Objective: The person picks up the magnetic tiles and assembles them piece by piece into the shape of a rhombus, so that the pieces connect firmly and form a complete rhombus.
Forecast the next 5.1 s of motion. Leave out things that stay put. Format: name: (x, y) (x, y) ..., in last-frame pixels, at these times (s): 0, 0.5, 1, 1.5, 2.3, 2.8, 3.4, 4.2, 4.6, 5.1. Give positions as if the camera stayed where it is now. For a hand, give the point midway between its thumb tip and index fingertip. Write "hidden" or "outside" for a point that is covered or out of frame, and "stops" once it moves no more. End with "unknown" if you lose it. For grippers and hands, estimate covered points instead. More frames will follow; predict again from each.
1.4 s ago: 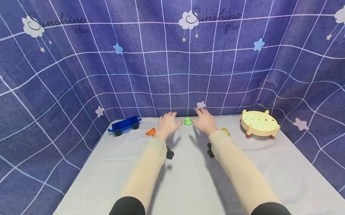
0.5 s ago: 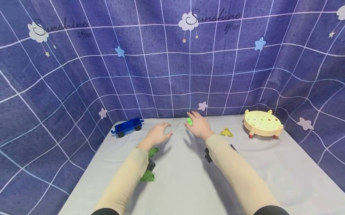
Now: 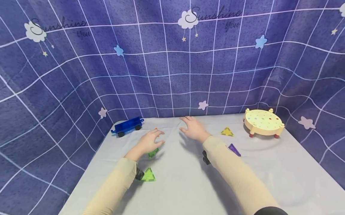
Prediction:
green triangular magnetic tile: (154, 153) (153, 151) (153, 151) (164, 149) (177, 151) (177, 150) (179, 151) (189, 149) stops
green triangular magnetic tile: (149, 175) (149, 175) (149, 175) (149, 175) (149, 175) (149, 173) (155, 167) (174, 152) (176, 148) (179, 147)
left hand: (161, 137) (154, 152) (148, 151) (160, 151) (154, 162) (147, 173) (152, 168) (171, 152) (171, 148) (174, 146)
right hand: (176, 123) (167, 139) (166, 143) (176, 141) (180, 145) (174, 149) (175, 151) (185, 149) stops

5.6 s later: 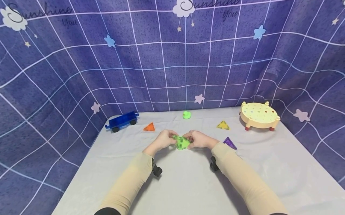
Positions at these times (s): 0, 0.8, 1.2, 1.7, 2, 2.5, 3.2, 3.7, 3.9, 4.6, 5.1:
orange triangular magnetic tile: (150, 128) (150, 128) (150, 128) (151, 127) (151, 127) (151, 127) (152, 134) (153, 137) (155, 139) (168, 144) (175, 145)
left hand: (174, 139) (176, 139) (165, 135) (146, 125) (148, 127) (148, 129) (148, 135) (148, 137) (151, 138) (163, 144) (170, 144)

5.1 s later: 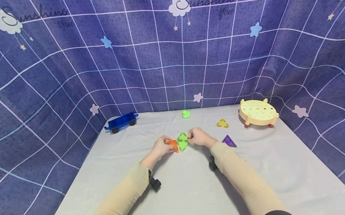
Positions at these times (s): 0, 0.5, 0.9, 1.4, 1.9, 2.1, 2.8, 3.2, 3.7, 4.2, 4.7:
green triangular magnetic tile: (183, 146) (182, 146) (183, 146) (183, 146) (179, 146) (177, 147) (166, 148) stops
green triangular magnetic tile: (182, 138) (182, 138) (182, 138) (182, 139) (178, 140) (176, 141) (165, 142) stops
orange triangular magnetic tile: (174, 145) (176, 144) (178, 144) (178, 143) (174, 143) (172, 144) (161, 146) stops
yellow triangular magnetic tile: (223, 124) (223, 124) (223, 124) (223, 124) (223, 124) (223, 124) (223, 124) (223, 124) (223, 124) (219, 126) (208, 130)
left hand: (170, 144) (173, 143) (175, 142) (175, 140) (172, 141) (170, 142) (158, 144) (158, 143) (166, 135) (175, 135) (184, 141)
right hand: (186, 141) (185, 141) (184, 140) (182, 140) (179, 141) (178, 141) (187, 134) (213, 123) (219, 124) (216, 126) (205, 131)

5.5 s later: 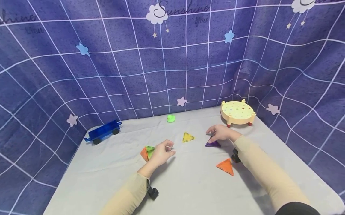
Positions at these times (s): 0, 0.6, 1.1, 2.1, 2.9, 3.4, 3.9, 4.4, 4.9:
yellow triangular magnetic tile: (188, 137) (188, 137) (188, 137) (189, 142) (189, 146) stops
purple triangular magnetic tile: (213, 143) (211, 141) (208, 139) (195, 136) (188, 137) stops
left hand: (171, 148) (180, 139) (183, 137) (181, 145) (178, 141) stops
right hand: (204, 138) (207, 141) (205, 140) (193, 134) (184, 132) (185, 135) (193, 138) (206, 149) (213, 161)

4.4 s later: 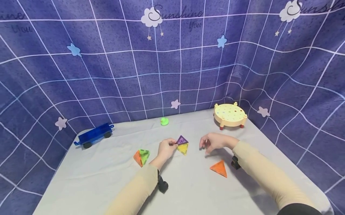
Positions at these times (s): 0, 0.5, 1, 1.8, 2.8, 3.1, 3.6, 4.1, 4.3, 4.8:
orange triangular magnetic tile: (220, 168) (220, 168) (219, 170) (207, 161) (200, 147) (195, 146) (190, 148) (189, 147) (189, 146) (188, 144)
right hand: (200, 152) (207, 163) (210, 169) (198, 158) (192, 147) (189, 143) (185, 142) (183, 142) stops

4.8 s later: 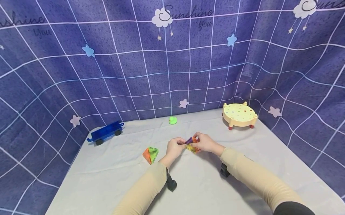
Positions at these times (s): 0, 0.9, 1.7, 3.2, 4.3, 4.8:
green triangular magnetic tile: (153, 156) (153, 156) (153, 156) (167, 150) hidden hidden
green triangular magnetic tile: (153, 150) (153, 150) (153, 150) (166, 145) (174, 143) (173, 143)
orange triangular magnetic tile: (147, 155) (147, 155) (147, 155) (164, 151) (175, 149) (174, 149)
purple triangular magnetic tile: (190, 141) (189, 142) (189, 142) (186, 140) (183, 140) (182, 140)
orange triangular magnetic tile: (196, 143) (196, 144) (195, 143) (190, 145) (182, 146) (181, 147)
left hand: (183, 144) (178, 152) (142, 164) (160, 150) (169, 147) (169, 147)
right hand: (189, 142) (189, 143) (189, 144) (186, 146) (179, 144) (178, 144)

